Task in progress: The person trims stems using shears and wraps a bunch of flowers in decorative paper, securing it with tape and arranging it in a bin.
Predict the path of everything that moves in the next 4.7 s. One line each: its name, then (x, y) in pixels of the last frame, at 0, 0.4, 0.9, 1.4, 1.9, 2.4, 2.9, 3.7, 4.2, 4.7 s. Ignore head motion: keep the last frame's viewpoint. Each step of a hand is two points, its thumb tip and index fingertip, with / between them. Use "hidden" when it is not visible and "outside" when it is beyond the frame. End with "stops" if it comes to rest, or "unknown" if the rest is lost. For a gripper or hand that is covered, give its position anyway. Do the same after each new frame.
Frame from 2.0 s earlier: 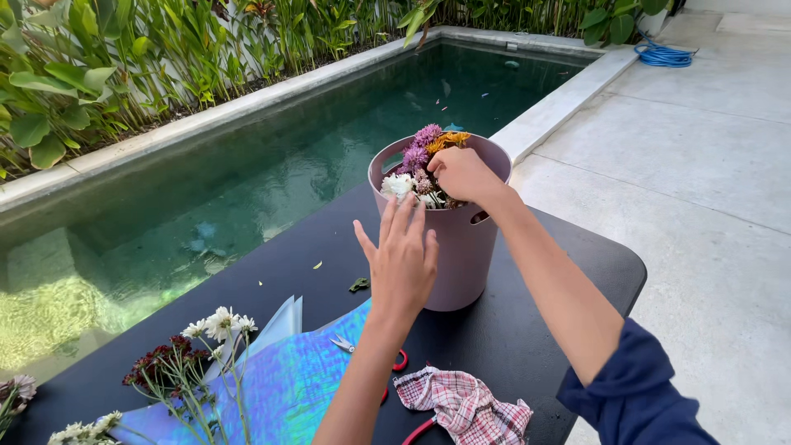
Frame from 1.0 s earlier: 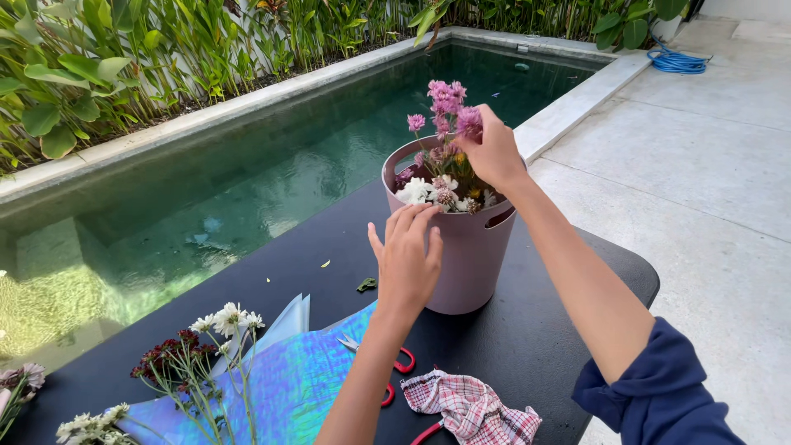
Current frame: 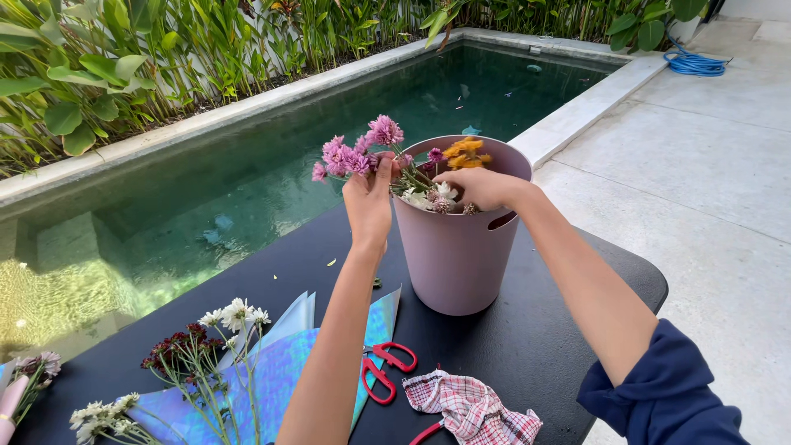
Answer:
flower stem with small brownish-pink heads: (447, 205) (447, 205) (447, 205) (447, 205) (438, 200) (470, 143) (433, 175) (317, 278) outside outside
pink chrysanthemum sprig: (365, 155) (397, 106) (443, 59) (412, 93) (370, 136) (370, 136) (370, 136) (370, 136) hidden hidden
white chrysanthemum sprig: (423, 197) (423, 197) (436, 169) (431, 170) (419, 167) (427, 163) (422, 169) (422, 169) (422, 169) hidden
left hand: (387, 160)/(395, 157) (385, 170)/(373, 149) (443, 172)/(422, 164) (412, 176)/(414, 168) (393, 174)/(395, 165) (433, 183)/(432, 176) (424, 182)/(426, 184) (287, 233)/(309, 222) (324, 439)/(335, 422) outside
right hand: (454, 207)/(437, 182) (468, 175)/(465, 160) (479, 159)/(468, 157) (480, 186)/(475, 168) (473, 202)/(451, 215) (509, 135)/(507, 116) (458, 175)/(445, 153) (435, 223)/(430, 220) outside outside

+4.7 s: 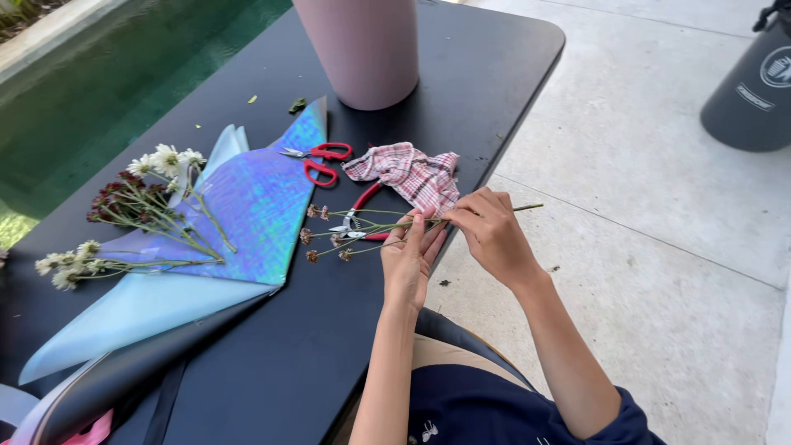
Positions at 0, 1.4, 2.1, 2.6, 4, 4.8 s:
flower stem with small brownish-pink heads: (402, 224) (440, 217) (436, 217) (426, 219) (148, 301) (333, 187)
red-handled pruning shears: (360, 222) (360, 222) (360, 222) (360, 222) (347, 236) (480, 223)
left hand: (420, 217)/(421, 209) (452, 213)/(453, 213) (448, 213)/(451, 212) (454, 217)/(455, 217) (189, 276)/(192, 268) (353, 182)/(355, 177)
right hand: (452, 218)/(446, 219) (571, 205)/(554, 195) (554, 211)/(552, 216) (553, 211)/(551, 214) (348, 258)/(344, 218) (471, 220)/(476, 215)

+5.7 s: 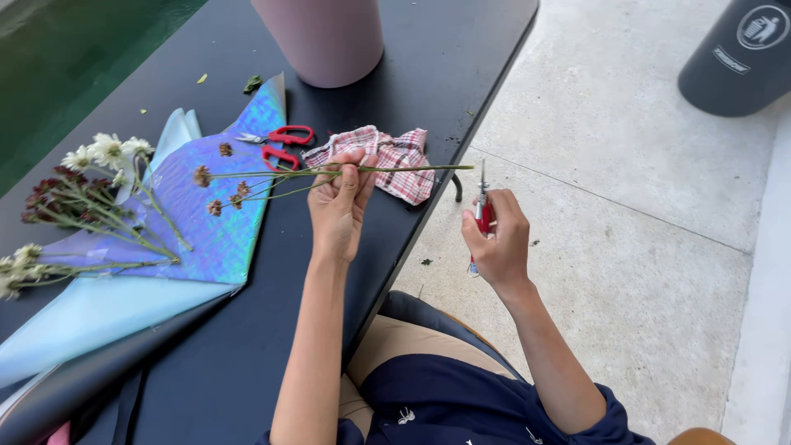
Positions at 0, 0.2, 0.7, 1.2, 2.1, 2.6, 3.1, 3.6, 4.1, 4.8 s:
flower stem with small brownish-pink heads: (319, 173) (221, 216) (132, 296) (122, 296) (140, 256) (129, 258) (84, 296) (39, 335) (126, 272) (80, 313)
red-handled pruning shears: (481, 213) (387, 217) (328, 243) (372, 212) stops
red and white checkered cloth: (383, 158) (383, 158) (383, 158) (383, 158) (243, 291) (251, 302) (248, 344) (279, 361) (284, 334) (286, 359)
left hand: (348, 166)/(349, 159) (247, 203)/(245, 196) (154, 281)/(152, 274) (148, 280)/(153, 267) (209, 262)/(212, 253) (203, 266)/(219, 262) (121, 294)/(157, 284) (47, 330)/(74, 320) (160, 291)/(193, 299) (87, 324)/(118, 324)
right hand: (466, 209)/(474, 207) (380, 241)/(392, 190) (319, 275)/(332, 229) (338, 193)/(346, 156) (237, 300)/(233, 271) (228, 293)/(231, 290) (227, 342)/(245, 345) (246, 368)/(261, 377) (264, 327)/(250, 328) (257, 335)/(254, 359)

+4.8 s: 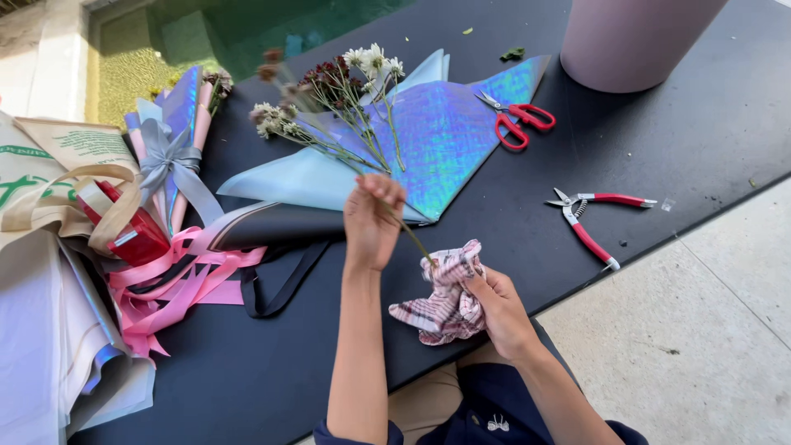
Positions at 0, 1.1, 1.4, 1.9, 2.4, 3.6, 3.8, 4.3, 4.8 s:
flower stem with small brownish-pink heads: (358, 167) (374, 171) (359, 165) (330, 135) (304, 84) (320, 123) stops
red and white checkered cloth: (445, 297) (488, 278) (592, 167) (584, 163) stops
left hand: (357, 178)/(374, 190) (383, 173)/(401, 182) (376, 174)/(395, 177) (352, 136)/(369, 140) (333, 147)/(323, 135) (359, 162)/(338, 145) (359, 162)/(346, 147) (358, 157)/(353, 149) (358, 161)/(354, 150)
right hand: (463, 263)/(449, 281) (496, 268)/(491, 257) (613, 141)/(619, 138) (408, 186)/(403, 189) (358, 129)/(357, 133) (369, 153)/(367, 153) stops

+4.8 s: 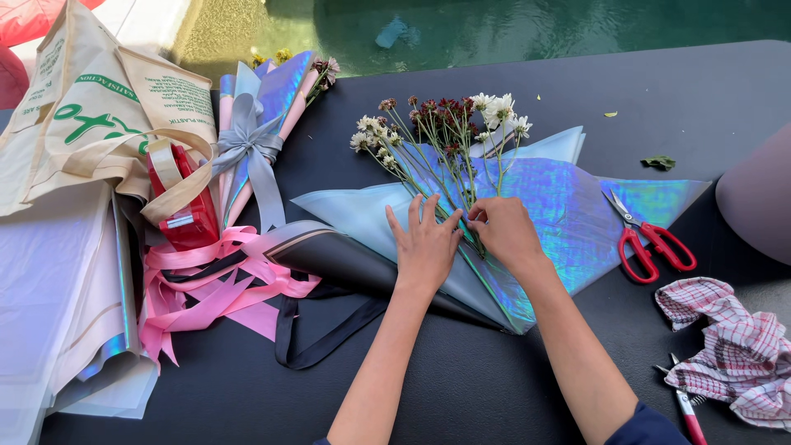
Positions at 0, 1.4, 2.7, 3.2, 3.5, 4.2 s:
piece of clear tape: hidden hidden (193, 243) (192, 261) (394, 225) (469, 218)
left hand: (458, 231)/(457, 216) (169, 257)/(182, 231) (193, 246)/(195, 235) (171, 257)/(177, 235) (252, 248)/(260, 236) (458, 231)/(463, 221)
right hand: (475, 224)/(471, 221) (190, 212)/(198, 208) (163, 247)/(171, 238) (201, 252)/(208, 228) (403, 231)/(397, 216) (472, 220)/(482, 182)

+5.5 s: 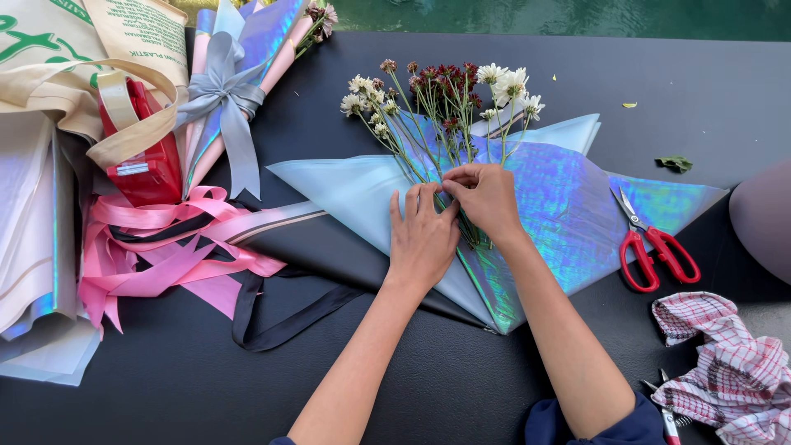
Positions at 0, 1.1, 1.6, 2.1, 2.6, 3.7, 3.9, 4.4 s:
right hand: (447, 183)/(443, 178) (449, 184)/(445, 186) (480, 197)/(450, 174) (489, 200)/(449, 183) (487, 197)/(453, 189) (480, 188)/(450, 186) (479, 193)/(449, 186) (469, 201)/(449, 182)

